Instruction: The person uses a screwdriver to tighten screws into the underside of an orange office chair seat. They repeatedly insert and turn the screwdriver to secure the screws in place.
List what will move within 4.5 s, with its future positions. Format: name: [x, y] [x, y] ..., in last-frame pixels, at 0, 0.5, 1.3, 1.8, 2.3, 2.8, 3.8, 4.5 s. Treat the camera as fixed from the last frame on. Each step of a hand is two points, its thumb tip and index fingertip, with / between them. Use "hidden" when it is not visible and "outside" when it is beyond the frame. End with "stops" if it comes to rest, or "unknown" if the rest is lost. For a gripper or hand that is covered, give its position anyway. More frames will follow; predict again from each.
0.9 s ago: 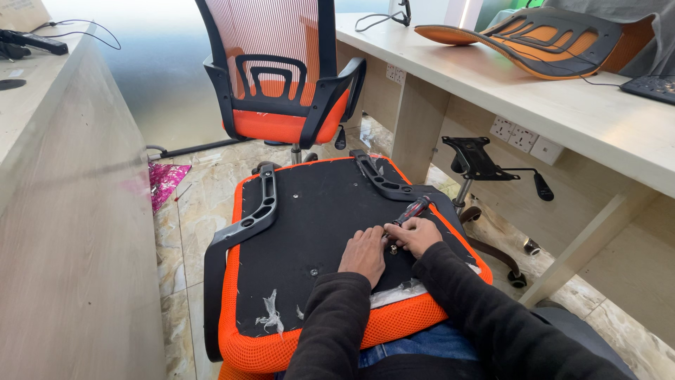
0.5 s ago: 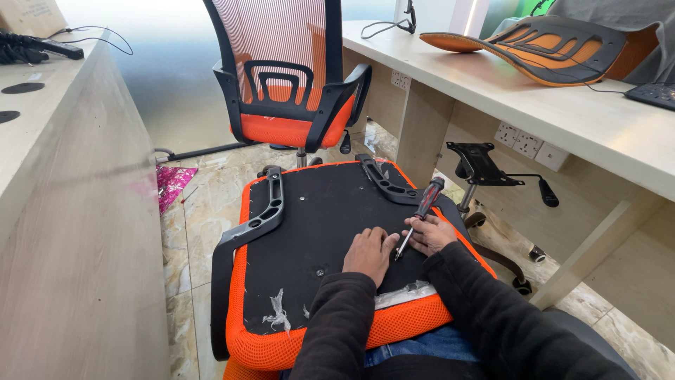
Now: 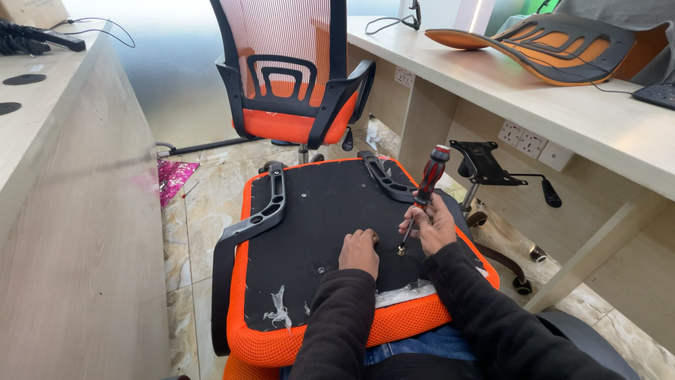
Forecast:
red and black screwdriver: [424, 192] [421, 190] [398, 193] [405, 191] stops
left hand: [372, 240]/[376, 237] [378, 247]/[387, 228] [402, 240]/[402, 232] [404, 242]/[405, 235] [406, 243]/[405, 235] [407, 244]/[402, 230] [405, 242]/[405, 235] [404, 242]/[404, 236]
right hand: [414, 208]/[414, 195] [412, 207]/[413, 193] [399, 219]/[396, 213] [401, 218]/[393, 215] [402, 217]/[397, 215] stops

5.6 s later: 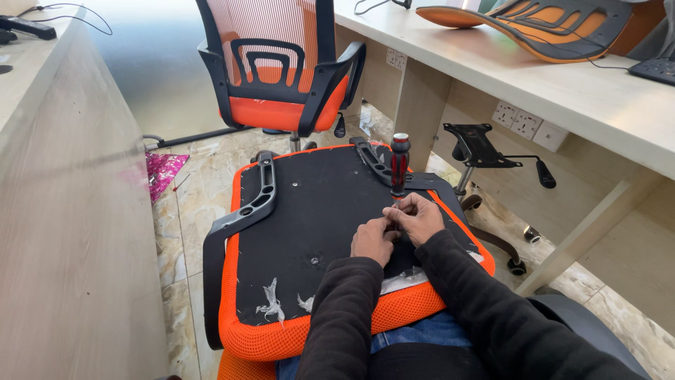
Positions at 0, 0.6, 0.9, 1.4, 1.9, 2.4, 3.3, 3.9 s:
right hand: [391, 210]/[394, 210] [393, 212]/[389, 211] [392, 210]/[389, 209] [393, 211]/[390, 208] [392, 213]/[395, 212] [390, 212]/[388, 209] [397, 202]/[390, 189] [400, 199]/[394, 191]

